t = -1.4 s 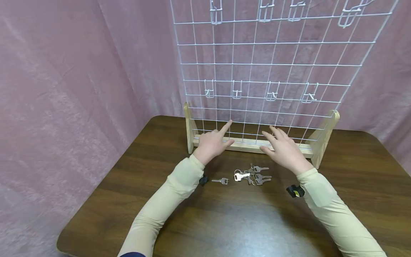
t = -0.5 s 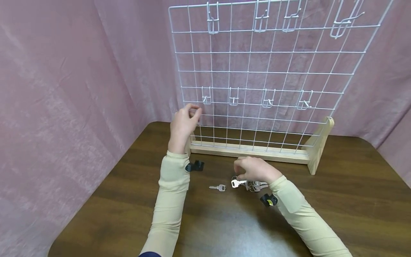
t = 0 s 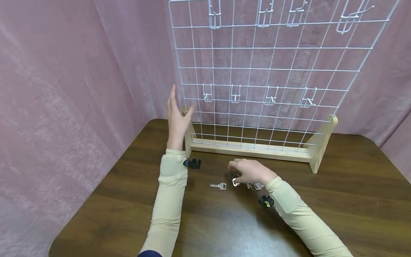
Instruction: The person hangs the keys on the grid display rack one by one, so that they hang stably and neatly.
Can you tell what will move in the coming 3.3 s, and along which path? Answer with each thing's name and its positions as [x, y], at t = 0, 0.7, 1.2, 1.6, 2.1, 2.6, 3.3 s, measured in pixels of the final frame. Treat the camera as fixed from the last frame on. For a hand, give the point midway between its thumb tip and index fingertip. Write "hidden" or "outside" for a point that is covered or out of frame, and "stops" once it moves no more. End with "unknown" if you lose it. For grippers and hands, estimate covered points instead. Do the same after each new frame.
silver key on a ring: [220, 186] [215, 185] [218, 185] [228, 174] [240, 159] [242, 148] [237, 128]
left hand: [182, 96] [185, 103] [186, 107] stops
right hand: [230, 176] [220, 187] [224, 180] [230, 165] [237, 154] [240, 141] [237, 116]

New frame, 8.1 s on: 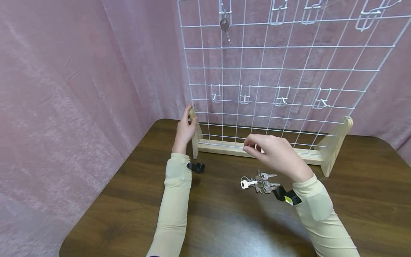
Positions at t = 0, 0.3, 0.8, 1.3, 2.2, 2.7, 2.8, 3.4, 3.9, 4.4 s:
silver key on a ring: hidden hidden hidden hidden hidden hidden [253, 181] [251, 172] [256, 155] [263, 137]
shiny square-headed silver key: [247, 184] [247, 184] [247, 184] [247, 184] [252, 189] [255, 192] stops
right hand: [243, 148] [245, 158] [245, 165] [246, 176] [241, 180] [246, 175] [246, 174] [248, 163] [253, 146] [261, 126]

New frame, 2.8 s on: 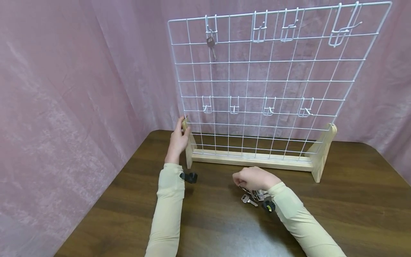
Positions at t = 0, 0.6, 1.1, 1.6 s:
silver key on a ring: [246, 190] [243, 181] [247, 163] [252, 146]
right hand: [239, 183] [240, 172] [244, 155] [250, 135]

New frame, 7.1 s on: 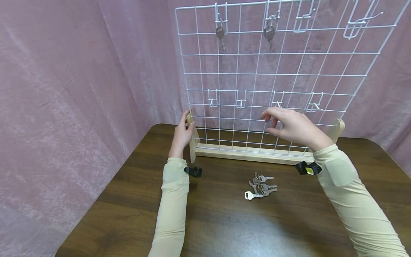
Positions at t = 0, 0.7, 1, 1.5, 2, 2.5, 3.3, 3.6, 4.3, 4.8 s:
shiny square-headed silver key: [252, 196] [252, 196] [252, 196] [252, 196] [251, 195] [253, 194] [256, 193] [256, 188] [269, 142] [291, 104]
right hand: [262, 125] [252, 151] [245, 174] [243, 189] [246, 197] [247, 194] [246, 190] [246, 181] [268, 133] [288, 93]

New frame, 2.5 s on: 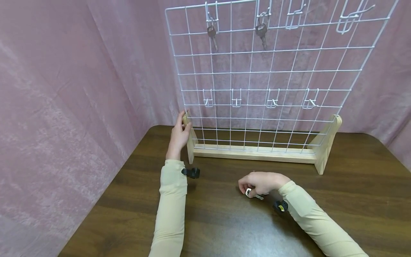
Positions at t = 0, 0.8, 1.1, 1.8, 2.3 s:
shiny square-headed silver key: [252, 193] [254, 193] [254, 187] [264, 142] [284, 103]
right hand: [246, 194] [245, 190] [244, 180] [263, 132] [282, 91]

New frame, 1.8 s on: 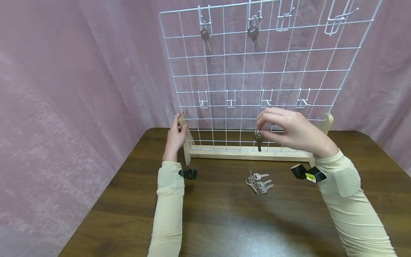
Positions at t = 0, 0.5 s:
shiny square-headed silver key: [259, 141] [277, 102]
right hand: [258, 131] [275, 91]

